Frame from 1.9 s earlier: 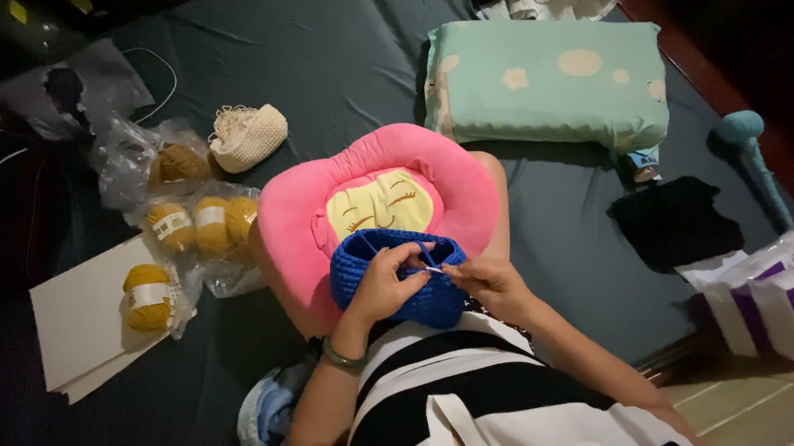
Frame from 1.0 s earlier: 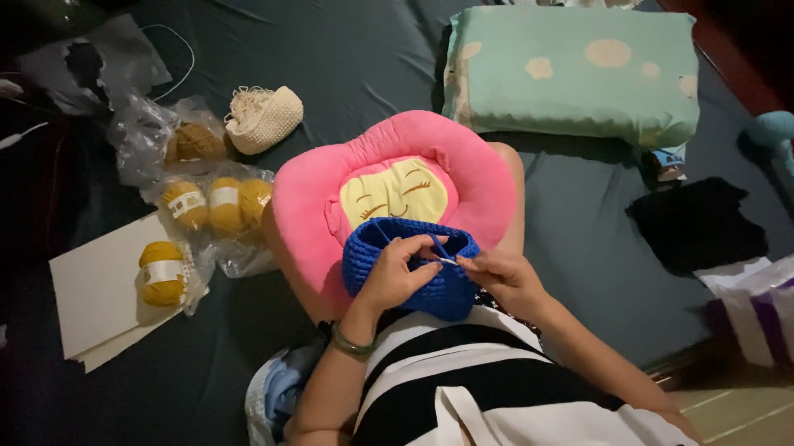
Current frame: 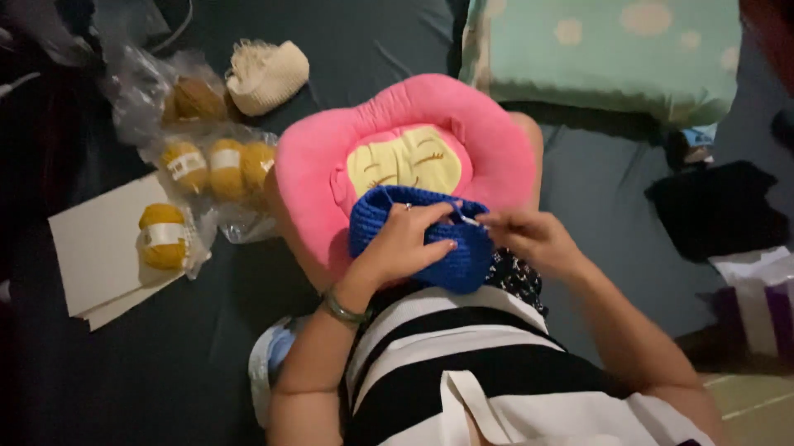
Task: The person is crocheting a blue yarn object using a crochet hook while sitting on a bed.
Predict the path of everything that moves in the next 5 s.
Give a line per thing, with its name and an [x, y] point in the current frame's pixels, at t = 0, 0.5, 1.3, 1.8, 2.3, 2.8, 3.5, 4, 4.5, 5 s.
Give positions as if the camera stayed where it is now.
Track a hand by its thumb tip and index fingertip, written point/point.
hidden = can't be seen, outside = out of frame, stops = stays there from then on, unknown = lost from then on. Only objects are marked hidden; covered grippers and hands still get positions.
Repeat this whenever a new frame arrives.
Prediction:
blue crocheted bag: [422, 238] [424, 226] [435, 186] [438, 187] [444, 199] [450, 215] [447, 209] [458, 226] stops
crochet hook with pink handle: [484, 225] [485, 212] [479, 186] [478, 192] [525, 199] [503, 212] [493, 216] [531, 214] [538, 220] [547, 228]
left hand: [454, 245]/[457, 211] [460, 229]/[461, 197] [468, 195]/[453, 165] [475, 194]/[452, 164] [470, 208]/[473, 177] [474, 216]/[475, 202] [480, 217]/[474, 197] [485, 231]/[475, 214] [486, 242]/[472, 223] [483, 252]/[470, 235]
right hand: [495, 236]/[483, 220] [497, 221]/[482, 210] [480, 193]/[479, 176] [482, 197]/[498, 179] [531, 207]/[509, 199] [506, 216]/[480, 199] [499, 220]/[489, 202] [530, 218]/[513, 212] [528, 231]/[522, 227] [530, 237]/[537, 241]

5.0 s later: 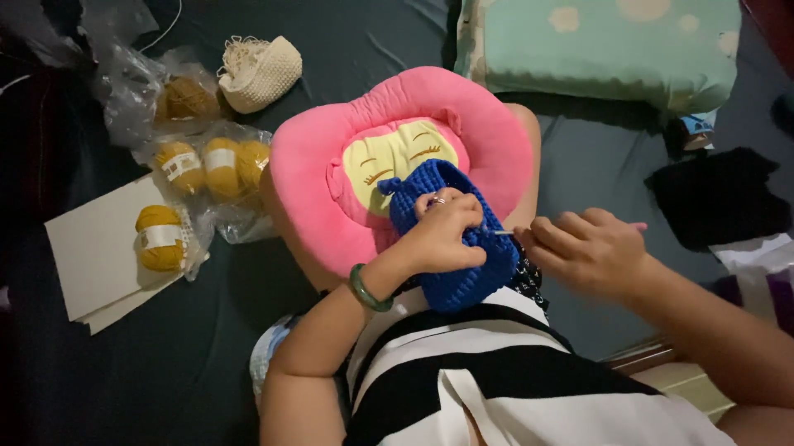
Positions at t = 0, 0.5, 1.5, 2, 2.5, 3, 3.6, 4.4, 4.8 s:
blue crocheted bag: [453, 234] [460, 230] [459, 231] [458, 233] [454, 238] [456, 240] [440, 212] [428, 190] [435, 199]
crochet hook with pink handle: [543, 230] [527, 230] [525, 233] [521, 231] [548, 228] [511, 229] [501, 205] [467, 188] [516, 203]
left hand: [481, 257]/[467, 240] [487, 249]/[475, 232] [493, 233]/[464, 242] [491, 252]/[467, 238] [495, 262]/[464, 248] [493, 259]/[480, 238] [463, 222]/[464, 211] [457, 196]/[446, 190] [459, 213]/[454, 200]
right hand: [527, 241]/[534, 244] [531, 232]/[505, 219] [533, 237]/[511, 237] [520, 234]/[511, 225] [537, 235]/[527, 233] [508, 231]/[488, 229] [511, 206]/[486, 203] [471, 197]/[457, 196] [499, 209]/[476, 201]

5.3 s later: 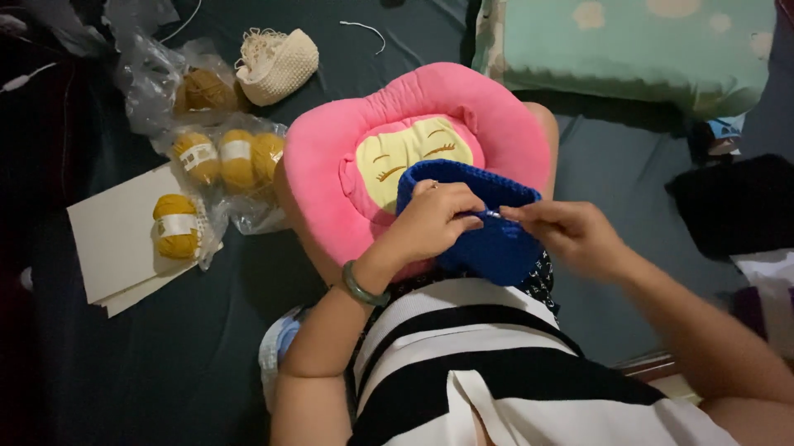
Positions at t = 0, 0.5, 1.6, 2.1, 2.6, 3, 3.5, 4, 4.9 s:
crochet hook with pink handle: [514, 219] [507, 212] [512, 232] [506, 227] [518, 203] [524, 191] [495, 220] [498, 229] [520, 232]
left hand: [484, 221]/[487, 214] [477, 214]/[482, 192] [501, 236]/[495, 175] [472, 236]/[458, 157] [428, 246]/[445, 233] [351, 236]/[355, 228] [183, 319]/[188, 312] [479, 228]/[476, 220] [511, 242]/[493, 198]
right hand: [525, 222]/[505, 211] [526, 219]/[489, 199] [519, 237]/[503, 204] [525, 245]/[498, 201] [525, 215]/[512, 184] [531, 203]/[519, 172] [505, 235]/[484, 205] [509, 245]/[488, 212] [524, 241]/[514, 236]

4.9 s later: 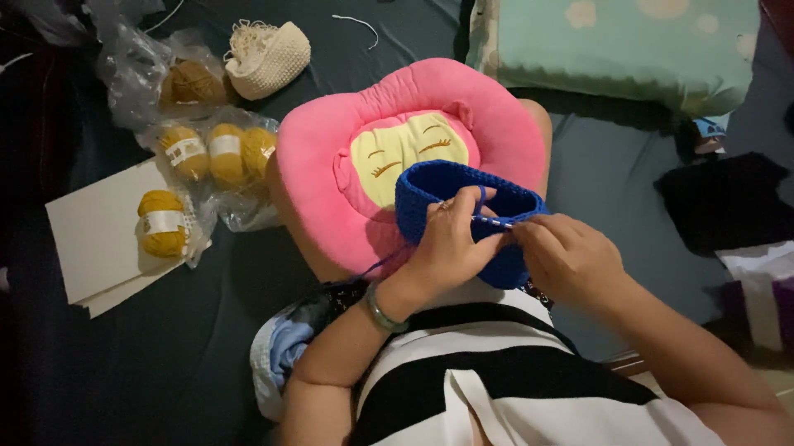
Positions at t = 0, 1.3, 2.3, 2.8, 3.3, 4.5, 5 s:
blue crocheted bag: [470, 221] [461, 232] [429, 180] [424, 163] [438, 176] [458, 192] [450, 223]
crochet hook with pink handle: [519, 228] [533, 231] [501, 183] [465, 165] [531, 190] [502, 194] [542, 216]
left hand: [510, 238]/[493, 193] [501, 265]/[496, 237] [455, 184]/[450, 175] [451, 175]/[445, 169] [459, 188]/[464, 177] [483, 207]/[469, 179] [490, 234]/[469, 219]
right hand: [523, 237]/[512, 232] [536, 228]/[517, 216] [524, 186]/[480, 179] [467, 176]/[456, 174] [522, 192]/[489, 179] [511, 201]/[490, 194] [528, 219]/[522, 226]

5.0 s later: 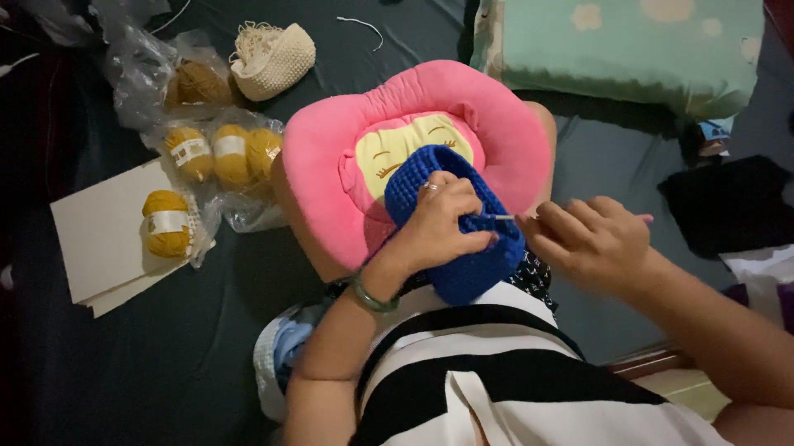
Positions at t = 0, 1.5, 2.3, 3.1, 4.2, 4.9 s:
blue crocheted bag: [455, 224] [446, 242] [442, 248] [443, 258] [454, 232] [460, 230]
crochet hook with pink handle: [548, 218] [522, 237] [508, 249] [522, 252] [517, 223] [551, 208]
left hand: [496, 236]/[475, 220] [481, 242]/[478, 250] [484, 237]/[481, 253] [469, 285]/[469, 264] [485, 243]/[472, 221] [486, 245]/[476, 229]
right hand: [535, 221]/[528, 228] [529, 237]/[515, 242] [497, 250]/[491, 250] [524, 252]/[513, 252] [513, 229]/[507, 220] [536, 221]/[519, 213]

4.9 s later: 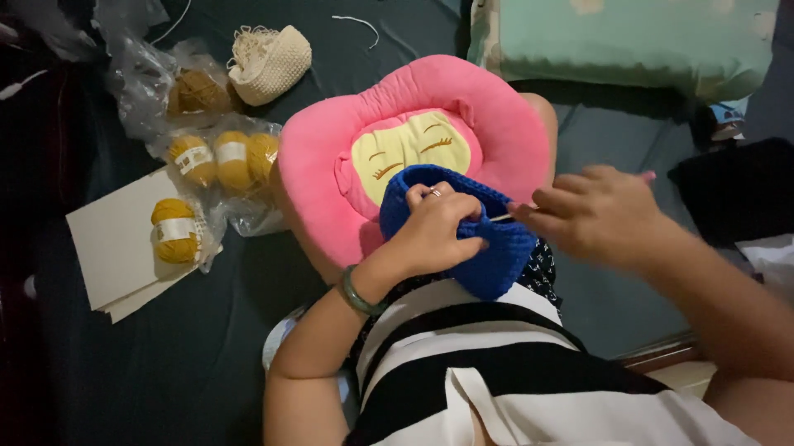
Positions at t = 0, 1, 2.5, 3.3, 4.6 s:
blue crocheted bag: [458, 229] [449, 220] [452, 220] [453, 219] [471, 220]
crochet hook with pink handle: [548, 204] [501, 225] [487, 222] [495, 223] [537, 219]
left hand: [484, 244]/[474, 228] [472, 231]/[463, 191] [464, 241]/[445, 215] [439, 236]/[456, 237] [514, 233]/[481, 222]
right hand: [533, 218]/[516, 210] [500, 227]/[484, 210] [492, 232]/[480, 209] [497, 232]/[494, 202] [535, 224]/[533, 221]

